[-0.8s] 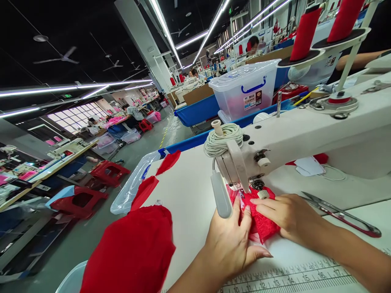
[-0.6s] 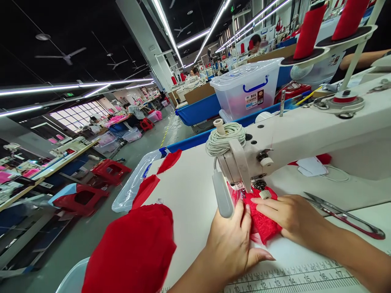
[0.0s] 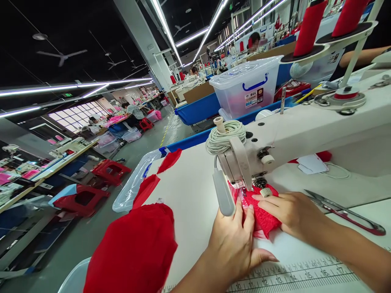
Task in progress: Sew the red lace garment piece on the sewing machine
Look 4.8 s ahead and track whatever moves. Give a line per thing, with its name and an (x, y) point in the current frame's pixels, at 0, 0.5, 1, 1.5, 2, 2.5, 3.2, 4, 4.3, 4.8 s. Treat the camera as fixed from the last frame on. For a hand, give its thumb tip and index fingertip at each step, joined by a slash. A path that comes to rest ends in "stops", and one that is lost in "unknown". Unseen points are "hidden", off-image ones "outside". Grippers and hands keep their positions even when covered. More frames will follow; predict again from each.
red lace garment piece: (260, 213) (258, 212) (256, 211) (256, 208) (251, 202) (253, 206) (252, 207) (251, 200) (250, 198) (251, 195)
left hand: (286, 262)/(253, 207) (286, 266)/(255, 203) (292, 278)/(252, 210) (291, 266)/(256, 208) (245, 210)/(252, 214) (249, 217)/(251, 227) (295, 262)/(256, 217) (281, 248)/(250, 205) (284, 249)/(251, 204) (291, 258)/(255, 204)

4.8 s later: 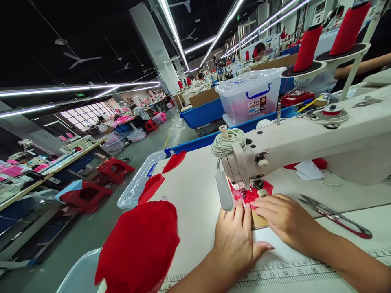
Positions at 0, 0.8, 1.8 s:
left hand: (282, 251)/(253, 205) (278, 246)/(245, 203) (266, 232)/(244, 192)

